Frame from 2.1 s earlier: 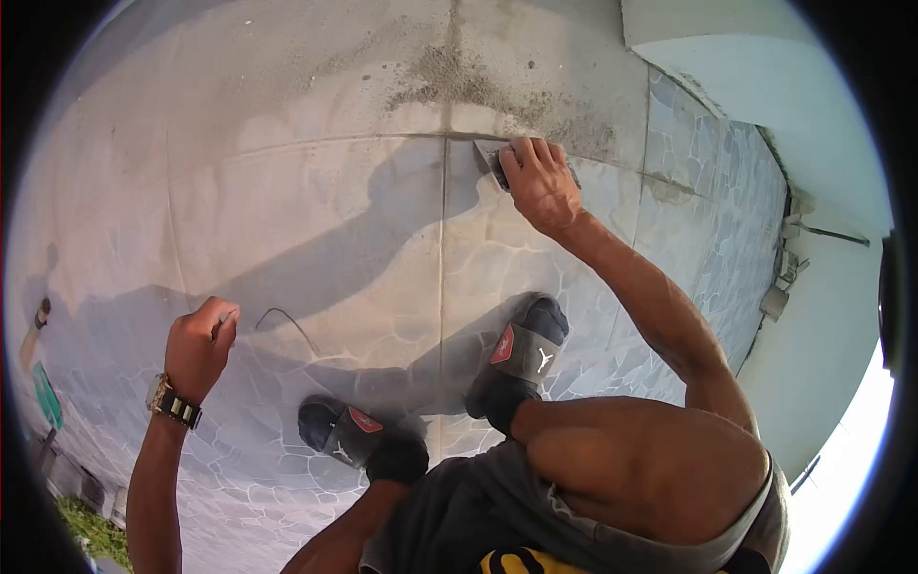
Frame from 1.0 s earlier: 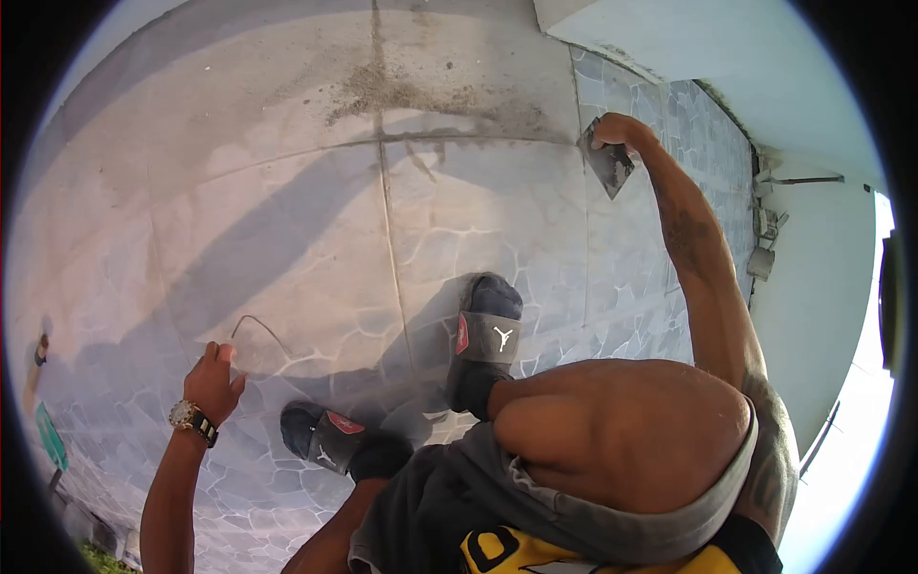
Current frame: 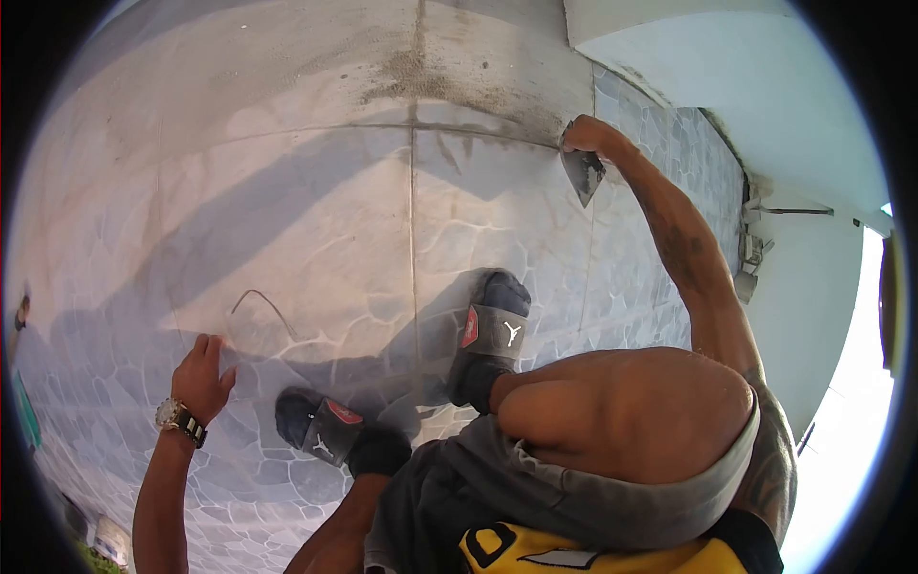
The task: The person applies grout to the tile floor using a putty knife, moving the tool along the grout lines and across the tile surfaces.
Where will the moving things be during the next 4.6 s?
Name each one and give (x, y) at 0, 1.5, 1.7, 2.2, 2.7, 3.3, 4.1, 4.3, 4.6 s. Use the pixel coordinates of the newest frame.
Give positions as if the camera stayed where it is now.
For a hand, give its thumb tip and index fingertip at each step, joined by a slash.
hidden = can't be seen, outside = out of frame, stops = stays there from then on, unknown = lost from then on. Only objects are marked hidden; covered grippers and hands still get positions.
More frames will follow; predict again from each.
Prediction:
flat metal putty knife with black grip: (582, 169) (469, 147) (537, 154) (520, 125) (200, 153) (360, 133) (500, 21) (530, 48) (544, 57)
left hand: (230, 371)/(220, 343) (225, 359)/(214, 331) (224, 358)/(211, 328) (226, 351)/(215, 323) (219, 358)/(207, 335) (219, 346)/(208, 323) (249, 342)/(240, 311) (243, 308)/(236, 276) (289, 245)/(301, 206)
right hand: (565, 147)/(565, 147) (453, 120)/(458, 118) (510, 123)/(517, 124) (487, 106)/(493, 100) (172, 143)/(178, 143) (328, 111)/(339, 109) (491, 3)/(498, 6) (526, 28)/(526, 30) (546, 35)/(548, 43)

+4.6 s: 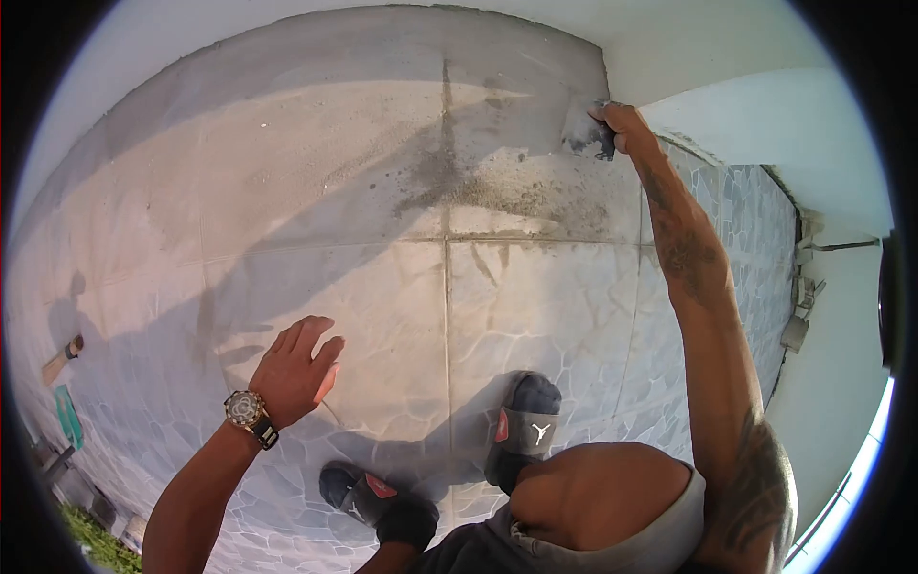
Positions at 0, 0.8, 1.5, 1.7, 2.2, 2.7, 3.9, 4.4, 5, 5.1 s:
flat metal putty knife with black grip: (587, 131) (573, 146) (552, 73) (554, 124) (545, 60) (540, 81) (555, 97) (575, 58) (566, 88) (592, 81)
left hand: (329, 370)/(336, 341) (434, 281)/(437, 247) stops
right hand: (587, 104)/(590, 114) (561, 152)/(552, 129) (557, 84)/(550, 67) (556, 127)/(547, 109) (553, 76)/(543, 64) (552, 93)/(542, 84) (566, 109)/(560, 95) (569, 64)/(571, 69) (566, 99)/(570, 101) (570, 107)/(573, 107)

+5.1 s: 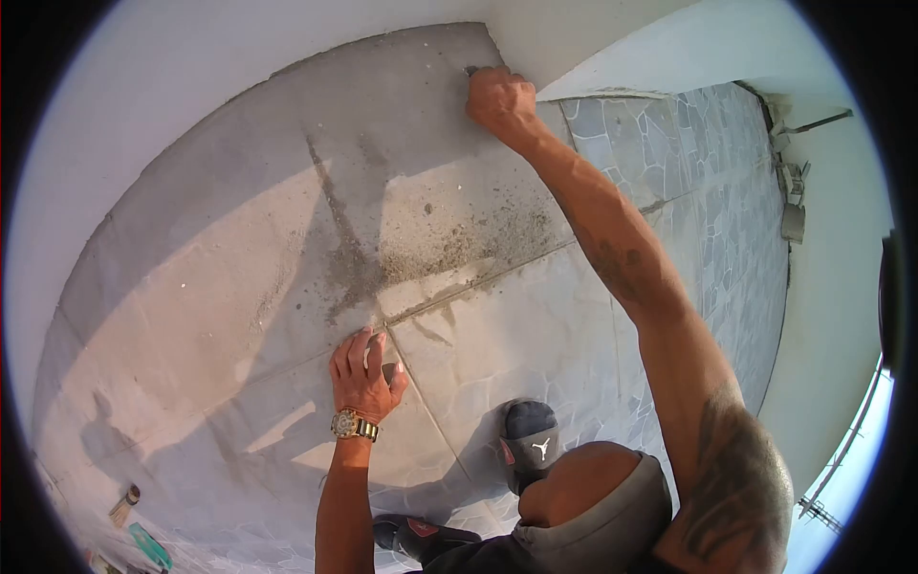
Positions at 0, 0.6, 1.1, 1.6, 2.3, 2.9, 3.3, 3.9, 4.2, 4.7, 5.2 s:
flat metal putty knife with black grip: (480, 73) (463, 79) (466, 86) (469, 92) (504, 180) (527, 145) (538, 177) (520, 160) (520, 155) (516, 121) (531, 163)
right hand: (465, 115)/(470, 112) (461, 108)/(469, 108) (462, 78)/(465, 82) (469, 117)/(470, 117) (517, 189)/(509, 178) (545, 153)/(526, 137) (557, 181)/(532, 165) (536, 165)/(519, 152) (538, 164)/(520, 150) (532, 130)/(516, 120) (544, 164)/(525, 153)

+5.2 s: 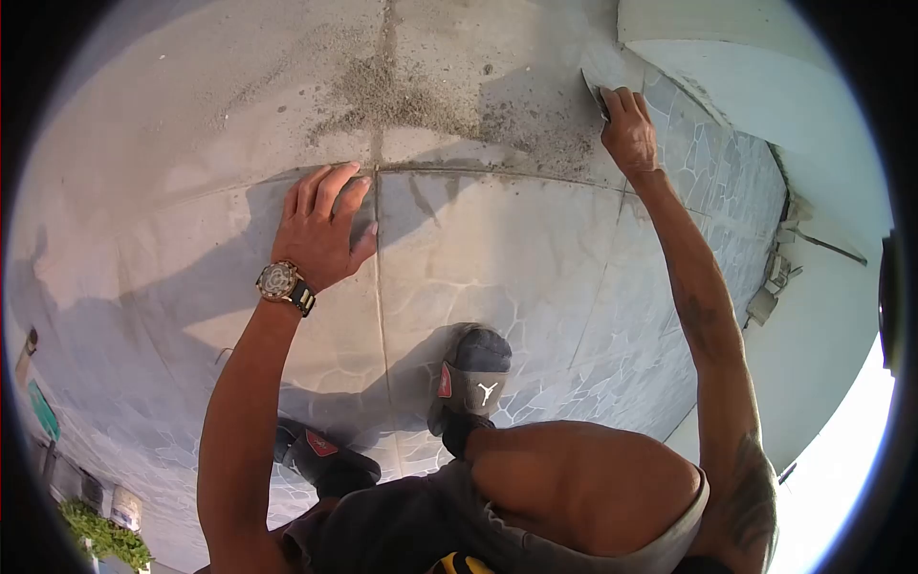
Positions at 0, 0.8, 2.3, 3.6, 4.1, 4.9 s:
flat metal putty knife with black grip: (601, 95) (614, 64) outside outside outside outside
right hand: (613, 102)/(601, 82) (627, 89)/(617, 68) (585, 4)/(587, 6) outside outside outside

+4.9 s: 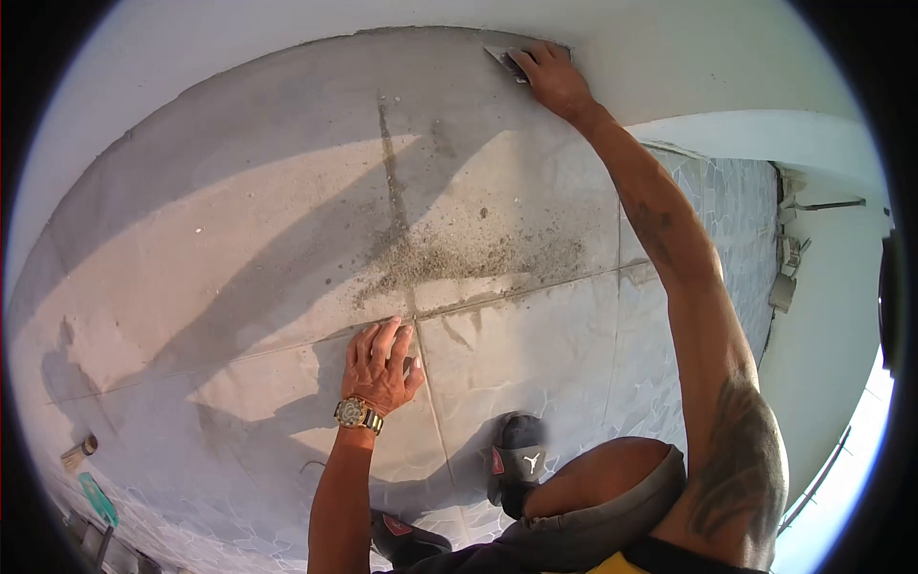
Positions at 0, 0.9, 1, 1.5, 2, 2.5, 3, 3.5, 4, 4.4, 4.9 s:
flat metal putty knife with black grip: (515, 63) (507, 59) (507, 71) (547, 46) (505, 79) (508, 73) (523, 87) (452, 84) (437, 77) (462, 80) (463, 46)
right hand: (534, 69)/(511, 49) (535, 77)/(511, 53) (540, 81)/(518, 61) (556, 50)/(547, 34) (532, 95)/(520, 80) (535, 71)/(524, 60) (548, 92)/(531, 79) (482, 84)/(466, 70) (465, 84)/(447, 75) (491, 85)/(473, 74) (494, 50)/(475, 42)

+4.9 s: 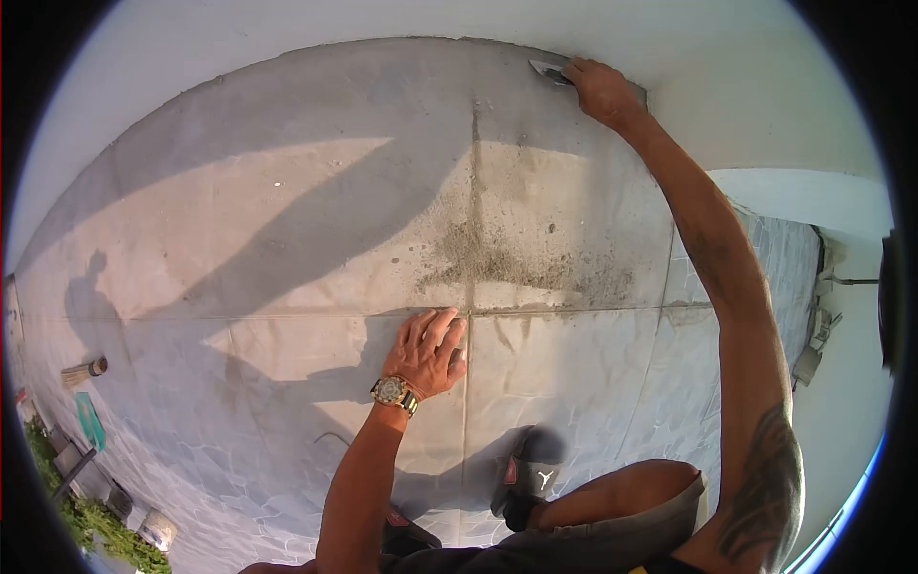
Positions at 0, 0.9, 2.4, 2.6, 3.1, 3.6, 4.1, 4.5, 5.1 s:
flat metal putty knife with black grip: (555, 72) (498, 64) (523, 165) (516, 185) (511, 171) (524, 138) (510, 153) (502, 153) (511, 159)
right hand: (582, 80)/(566, 70) (517, 86)/(508, 73) (537, 186)/(532, 175) (533, 197)/(526, 182) (532, 181)/(522, 168) (534, 149)/(523, 135) (522, 163)/(515, 150) (513, 166)/(509, 156) (526, 171)/(518, 164)

